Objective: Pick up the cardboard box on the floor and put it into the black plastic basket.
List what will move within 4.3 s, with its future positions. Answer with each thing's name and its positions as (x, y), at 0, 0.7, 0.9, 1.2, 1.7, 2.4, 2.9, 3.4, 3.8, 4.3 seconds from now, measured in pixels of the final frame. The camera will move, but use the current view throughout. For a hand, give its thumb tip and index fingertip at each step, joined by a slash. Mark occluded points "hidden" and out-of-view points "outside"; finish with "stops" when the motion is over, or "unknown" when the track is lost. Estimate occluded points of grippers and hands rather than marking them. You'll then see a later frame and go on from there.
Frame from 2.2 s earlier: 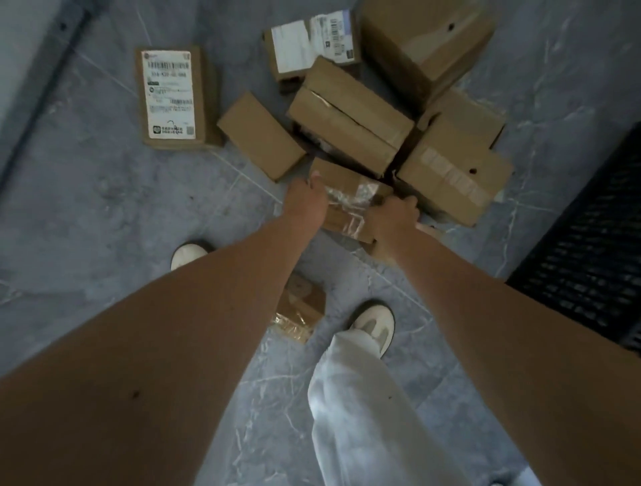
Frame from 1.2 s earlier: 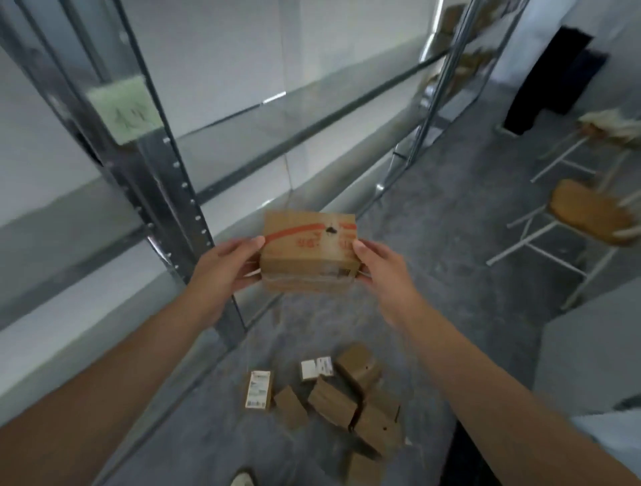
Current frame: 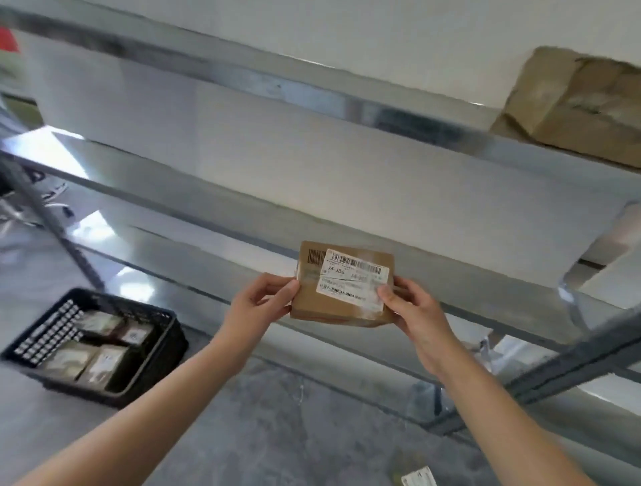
taped cardboard box with red print and barcode label: (344, 285) (125, 267) (108, 260) (67, 269) (72, 302) (129, 359) (123, 375) (106, 355) (106, 355) hidden
left hand: (294, 287)/(298, 289) (94, 288)/(97, 292) (77, 287)/(81, 290) (44, 299)/(48, 301) (56, 324)/(58, 326) (121, 374)/(126, 376) (129, 381)/(115, 398) (57, 329)/(41, 329) outside outside
right hand: (377, 289)/(379, 280) (156, 260)/(158, 255) (134, 252)/(137, 249) (92, 257)/(90, 250) (94, 293)/(92, 290) (139, 348)/(140, 348) (136, 364)/(134, 370) (76, 330)/(75, 329) outside outside

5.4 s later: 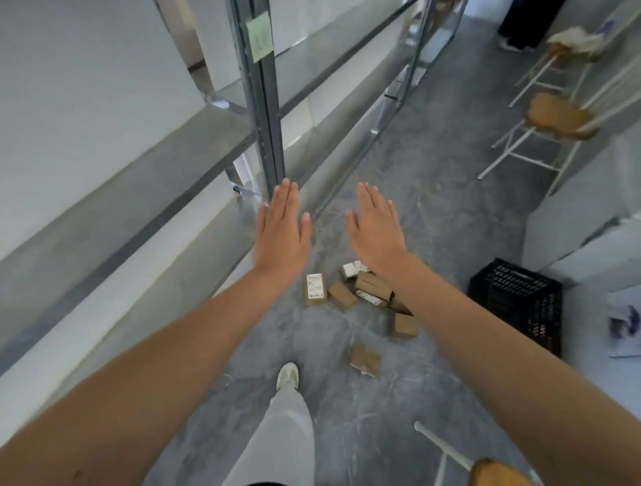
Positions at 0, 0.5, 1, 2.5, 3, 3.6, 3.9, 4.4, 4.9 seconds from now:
flat cardboard box with large white shipping label: (314, 289) (314, 289) (314, 289) (324, 136) (109, 131) hidden hidden outside outside
left hand: (302, 213)/(290, 183) (304, 195)/(303, 181) (310, 246)/(309, 242) (293, 125)/(302, 131) (70, 185)/(39, 150) unknown
right hand: (352, 209)/(363, 182) (342, 217)/(350, 206) (336, 266)/(339, 262) (354, 131)/(342, 135) (167, 90)/(147, 122) unknown

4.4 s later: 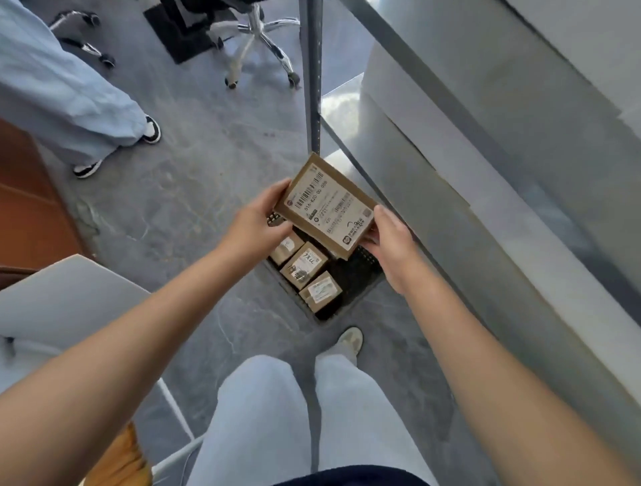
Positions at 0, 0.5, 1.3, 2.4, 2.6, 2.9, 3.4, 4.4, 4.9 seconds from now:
flat cardboard box with large white shipping label: (327, 205) (338, 253) (357, 263) (353, 270) stops
left hand: (294, 225)/(295, 180) (318, 248)/(325, 232) (344, 258)/(342, 254) outside outside unknown
right hand: (376, 209)/(358, 208) (359, 257)/(365, 261) (357, 266)/(366, 273) outside outside unknown

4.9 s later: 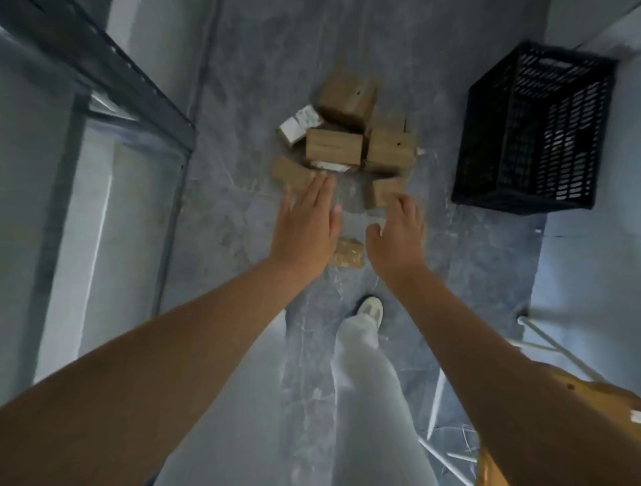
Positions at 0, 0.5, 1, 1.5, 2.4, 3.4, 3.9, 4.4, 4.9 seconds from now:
small taped cardboard box with two white labels: (348, 253) (345, 252) (342, 185) hidden hidden hidden outside outside outside
left hand: (334, 205)/(328, 175) (329, 243)/(329, 247) (313, 165)/(323, 182) unknown
right hand: (376, 226)/(385, 195) (363, 250)/(363, 256) (379, 169)/(364, 183) unknown

